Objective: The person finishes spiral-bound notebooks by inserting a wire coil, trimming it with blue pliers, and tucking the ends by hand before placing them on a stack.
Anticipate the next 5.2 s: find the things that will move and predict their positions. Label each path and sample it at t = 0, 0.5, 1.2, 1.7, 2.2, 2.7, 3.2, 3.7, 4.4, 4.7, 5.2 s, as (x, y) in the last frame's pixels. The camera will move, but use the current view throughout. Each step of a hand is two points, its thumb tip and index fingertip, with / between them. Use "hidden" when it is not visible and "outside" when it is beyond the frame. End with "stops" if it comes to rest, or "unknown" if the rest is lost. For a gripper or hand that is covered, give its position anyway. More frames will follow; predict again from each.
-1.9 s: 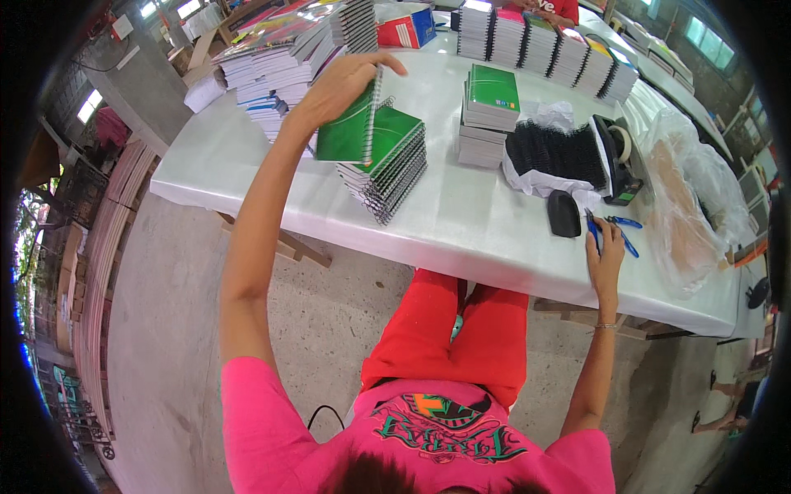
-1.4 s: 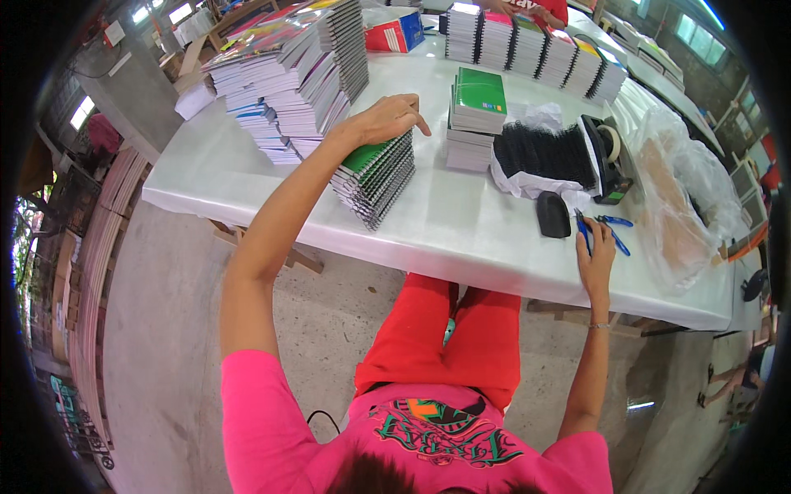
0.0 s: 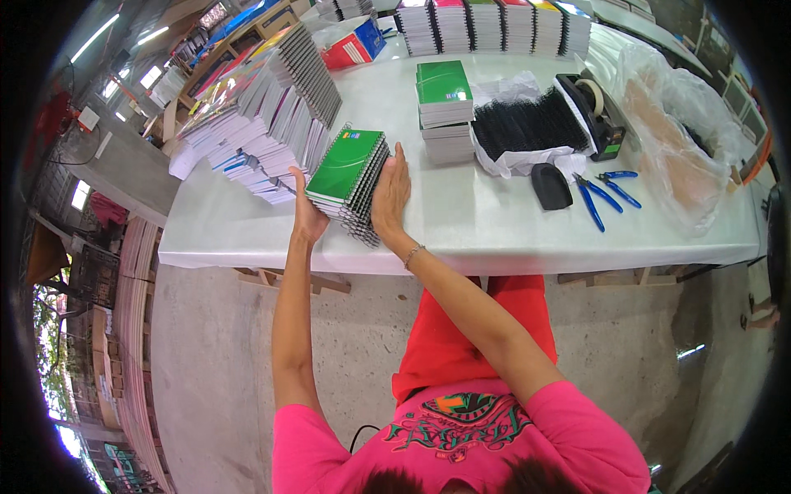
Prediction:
left hand: (293, 166)/(339, 163) (293, 161)/(343, 160) (295, 169)/(342, 163) (295, 166)/(346, 163) (290, 172)/(340, 165) (294, 177)/(341, 165) (295, 214)/(323, 207) (303, 216)/(324, 210) (306, 214)/(324, 210) (306, 213)/(325, 210) (315, 214)/(323, 199)
right hand: (390, 159)/(400, 143) (392, 143)/(396, 130) (396, 156)/(404, 142) (395, 155)/(410, 141) (412, 159)/(416, 145) (399, 165)/(410, 150) (388, 227)/(392, 210) (380, 229)/(386, 218) (379, 228)/(387, 218) (380, 228)/(387, 216) (387, 229)/(376, 211)

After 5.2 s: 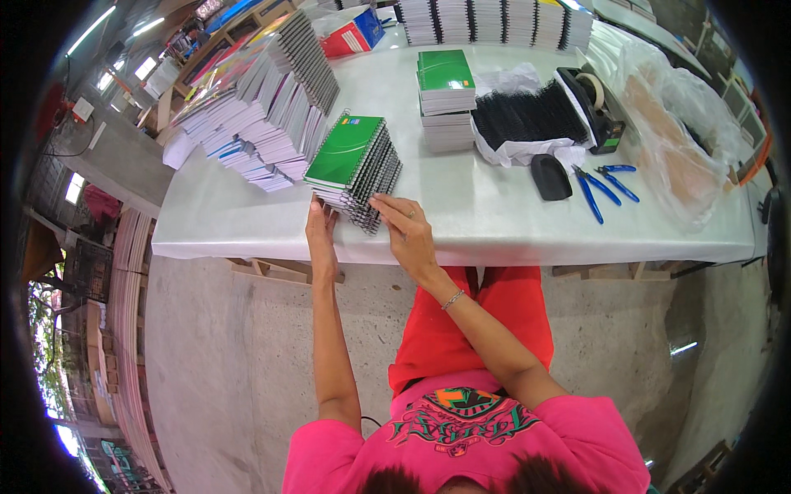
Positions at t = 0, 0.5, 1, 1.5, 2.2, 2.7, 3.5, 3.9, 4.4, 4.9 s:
unbound green notebook: (445, 69) (445, 69) (445, 69) (445, 69) (445, 69) (449, 68) (450, 200) (451, 217) stops
black wire coil: hidden hidden hidden hidden hidden hidden hidden hidden (505, 102) (520, 126)
left hand: (311, 202)/(319, 187) (318, 201)/(320, 186) (327, 201)/(326, 187) (331, 204)/(333, 193) (330, 203)/(329, 191) (299, 199)/(280, 181) (440, 205)/(451, 186) (451, 226)/(459, 205) (498, 223)/(463, 209) (496, 219)/(467, 204)
right hand: (385, 217)/(373, 199) (388, 218)/(372, 201) (391, 224)/(378, 205) (394, 228)/(378, 209) (402, 207)/(391, 190) (454, 70)/(465, 80) (534, 104)/(541, 99) (509, 112)/(519, 100) (503, 108)/(506, 98) (521, 123)/(516, 121)

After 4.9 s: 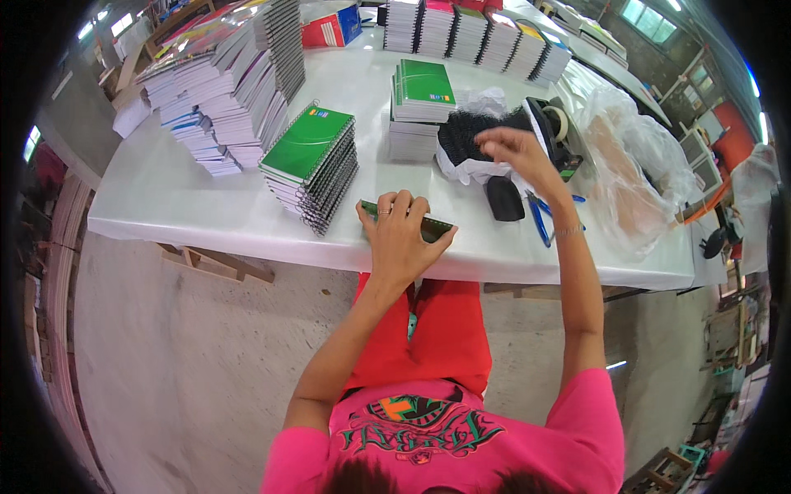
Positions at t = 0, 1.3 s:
black wire coil: (484, 146) (473, 214)
left hand: (449, 233)/(421, 214) (431, 213)/(422, 199)
right hand: (487, 144)/(481, 140) (465, 219)/(468, 213)

